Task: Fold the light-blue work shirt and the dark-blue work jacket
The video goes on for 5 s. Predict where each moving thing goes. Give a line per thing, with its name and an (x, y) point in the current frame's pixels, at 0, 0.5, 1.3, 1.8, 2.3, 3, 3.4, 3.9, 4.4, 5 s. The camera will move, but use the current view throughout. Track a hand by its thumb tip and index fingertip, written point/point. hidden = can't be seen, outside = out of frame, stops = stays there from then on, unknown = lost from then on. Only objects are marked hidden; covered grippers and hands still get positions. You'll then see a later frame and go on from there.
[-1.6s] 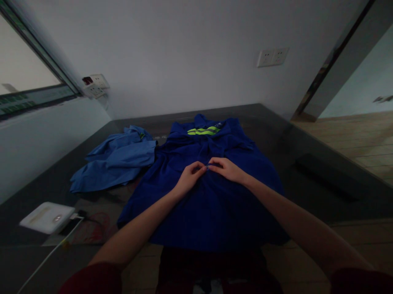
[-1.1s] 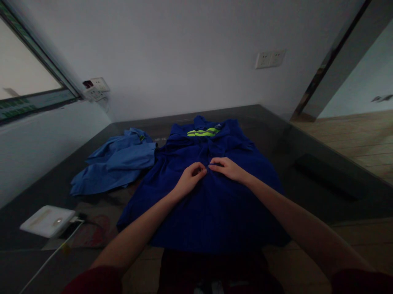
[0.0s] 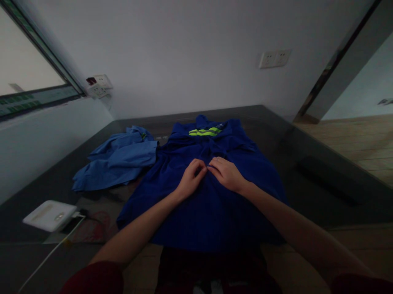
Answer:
left hand: (206, 168)/(205, 171) (206, 172)/(204, 173) (211, 176)/(208, 176) (210, 173)/(205, 180) (207, 166)/(204, 172) (210, 170)/(206, 174) (205, 167)/(203, 170) (208, 170)/(206, 177) (210, 171)/(206, 175) (207, 173)/(204, 177)
right hand: (208, 168)/(208, 171) (205, 173)/(206, 176) (225, 148)/(225, 154) (216, 162)/(211, 158) (209, 175)/(214, 175) (210, 169)/(213, 171) (210, 168)/(215, 170) (210, 171)/(210, 173) stops

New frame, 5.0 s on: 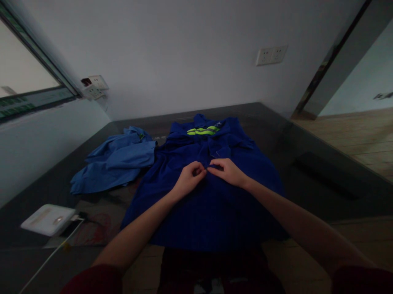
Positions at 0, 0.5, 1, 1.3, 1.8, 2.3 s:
left hand: (206, 171)/(203, 175) (209, 170)/(206, 171) (210, 171)/(209, 169) (209, 170)/(208, 172) (192, 164)/(191, 157) (184, 162)/(183, 162)
right hand: (207, 170)/(210, 173) (209, 165)/(213, 171) (209, 167)/(213, 173) (212, 163)/(217, 169) (257, 122)/(261, 137) (277, 129)/(274, 131)

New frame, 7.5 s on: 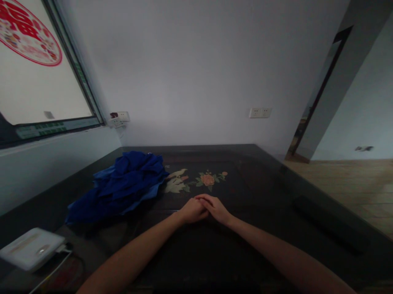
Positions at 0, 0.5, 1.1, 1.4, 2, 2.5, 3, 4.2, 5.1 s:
right hand: (201, 199)/(195, 199) (204, 195)/(207, 201) stops

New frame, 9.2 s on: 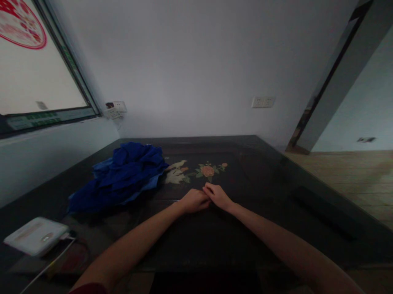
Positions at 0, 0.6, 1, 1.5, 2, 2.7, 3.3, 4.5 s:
dark-blue work jacket with reflective stripes: (127, 173) (127, 173) (127, 173) (127, 173) (133, 168) (149, 160) (235, 195) (216, 219)
left hand: (209, 202)/(208, 203) (208, 203)/(208, 203) (209, 202)/(208, 203) (173, 167)/(174, 170) (125, 165)/(113, 159) (126, 154)/(126, 149) (184, 173)/(184, 174) (217, 172)/(214, 164)
right hand: (203, 188)/(208, 195) (203, 188)/(208, 195) (203, 188)/(208, 195) (189, 175)/(191, 178) (156, 166)/(159, 151) (180, 146)/(176, 144) unknown

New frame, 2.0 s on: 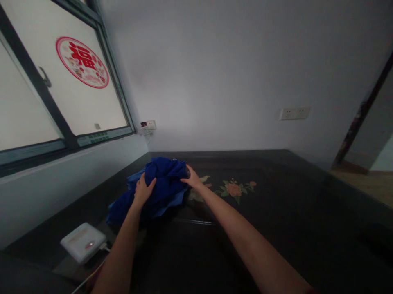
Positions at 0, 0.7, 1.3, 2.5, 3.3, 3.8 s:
dark-blue work jacket with reflective stripes: (161, 181) (177, 176) (282, 228) (255, 254) (246, 244) (248, 264)
left hand: (154, 178)/(144, 172) (157, 168)/(156, 164) (215, 192)/(214, 193) (249, 193)/(242, 182) (194, 155)/(192, 145) (186, 211)/(194, 201)
right hand: (181, 180)/(185, 165) (206, 161)/(202, 160) unknown

